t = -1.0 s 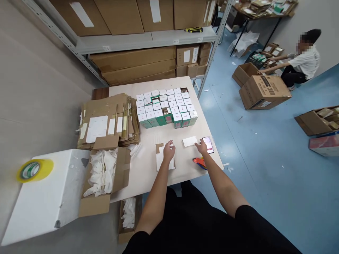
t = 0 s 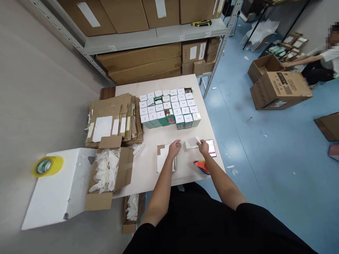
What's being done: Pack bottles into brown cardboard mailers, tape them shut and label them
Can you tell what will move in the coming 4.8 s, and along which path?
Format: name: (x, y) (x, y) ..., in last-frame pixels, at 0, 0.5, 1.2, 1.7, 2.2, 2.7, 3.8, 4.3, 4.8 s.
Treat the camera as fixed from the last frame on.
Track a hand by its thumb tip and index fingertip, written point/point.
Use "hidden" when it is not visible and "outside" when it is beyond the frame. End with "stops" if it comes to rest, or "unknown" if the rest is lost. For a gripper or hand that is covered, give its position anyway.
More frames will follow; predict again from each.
white adhesive label: (192, 142) (184, 150) (156, 154) (149, 153) (128, 161) (139, 171) (142, 177) (142, 175) (157, 168)
left hand: (181, 144)/(180, 140) (178, 149)/(179, 148) (153, 155)/(151, 153) (148, 156)/(149, 154) (130, 165)/(131, 160) (140, 167)/(141, 163) (144, 177)/(147, 173) (140, 177)/(145, 168) (152, 170)/(155, 167)
right hand: (198, 142)/(198, 143) (191, 152)/(187, 141) (196, 146)/(192, 140) (160, 163)/(161, 159) (140, 172)/(145, 170) (140, 175)/(145, 171) (140, 176)/(146, 174) (145, 178)/(150, 176) (164, 167)/(167, 168)

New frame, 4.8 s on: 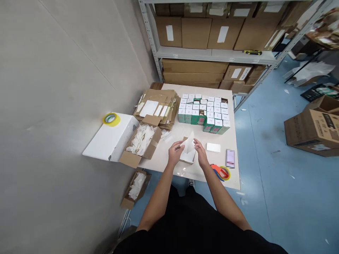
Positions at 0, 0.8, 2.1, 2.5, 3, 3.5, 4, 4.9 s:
white adhesive label: (188, 145) hidden outside (64, 241) (83, 200) (149, 151) (178, 140) (187, 142)
translucent label backing paper: (191, 141) (166, 157) (110, 197) hidden hidden hidden hidden hidden
right hand: (194, 146)/(194, 149) (168, 154)/(172, 155) (110, 197)/(113, 195) (96, 203)/(101, 199) (85, 200)/(94, 199) (156, 153)/(159, 153) (184, 145)/(185, 147) (188, 148)/(191, 148)

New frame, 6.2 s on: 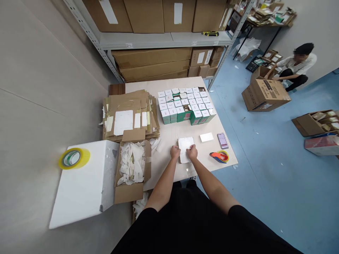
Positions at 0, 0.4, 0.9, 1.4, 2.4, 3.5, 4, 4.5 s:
small brown cardboard mailer: (186, 150) (186, 150) (186, 150) (172, 151) (187, 144) outside outside hidden
right hand: (188, 150)/(190, 148) (187, 149)/(192, 148) (189, 152)/(193, 147) (178, 156)/(183, 146) (196, 151)/(192, 136) (176, 253)/(151, 253) outside outside

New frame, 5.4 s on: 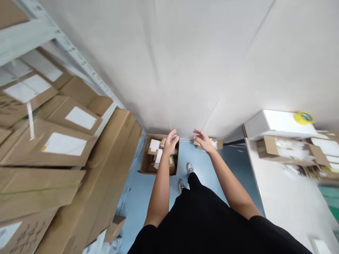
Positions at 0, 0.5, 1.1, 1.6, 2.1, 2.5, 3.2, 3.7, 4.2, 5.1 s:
orange and blue tape dispenser: outside outside outside outside (299, 250) (281, 244) outside outside outside outside
left hand: (178, 136)/(175, 130) (234, 142)/(231, 135) (338, 187)/(329, 177) outside outside outside/(338, 223) outside outside outside outside
right hand: (193, 137)/(193, 130) (254, 155)/(254, 148) outside outside outside (295, 246)/(298, 249) outside outside outside outside

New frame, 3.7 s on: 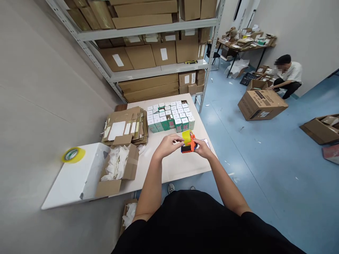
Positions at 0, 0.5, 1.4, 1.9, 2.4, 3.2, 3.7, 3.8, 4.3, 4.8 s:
orange and blue tape dispenser: (188, 142) (187, 145) (188, 145) (188, 144) (186, 144) (185, 145) (181, 144) (181, 144) (170, 137) (126, 150)
left hand: (185, 143)/(186, 142) (185, 145)/(184, 148) (184, 141)/(184, 147) (185, 142)/(185, 144) (182, 140)/(184, 141) (178, 138)/(179, 139) (173, 143)/(174, 138) (172, 146)/(172, 138) (148, 149)/(135, 139) (82, 177)/(68, 171)
right hand: (190, 149)/(188, 145) (189, 151)/(187, 149) (191, 154)/(188, 148) (191, 154)/(188, 147) (188, 154)/(186, 146) (186, 155)/(184, 144) (181, 152)/(180, 143) (180, 151)/(180, 142) (167, 144)/(169, 139) (116, 161)/(119, 154)

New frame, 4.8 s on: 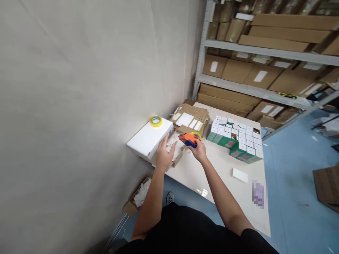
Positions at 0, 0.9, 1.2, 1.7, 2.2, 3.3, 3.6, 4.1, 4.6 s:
orange and blue tape dispenser: (190, 139) (151, 135) (149, 131) stops
small green and white bottle box: (241, 150) (241, 150) (241, 150) (241, 150) (241, 150) (232, 144) (230, 142) (215, 158) (213, 166)
left hand: (173, 144)/(169, 133) (137, 140)/(134, 132) (173, 133)/(172, 125) (227, 146)/(231, 139) (242, 143)/(242, 139) (232, 146)/(229, 141) (228, 144)/(226, 138) (214, 161)/(213, 154) (212, 168)/(214, 161)
right hand: (188, 145)/(191, 141) (154, 137)/(154, 130) (185, 138)/(187, 131) (240, 155)/(243, 151) (251, 148)/(253, 143) (235, 147)/(235, 143) (232, 146)/(233, 142) (219, 163)/(220, 159) (215, 170)/(217, 168)

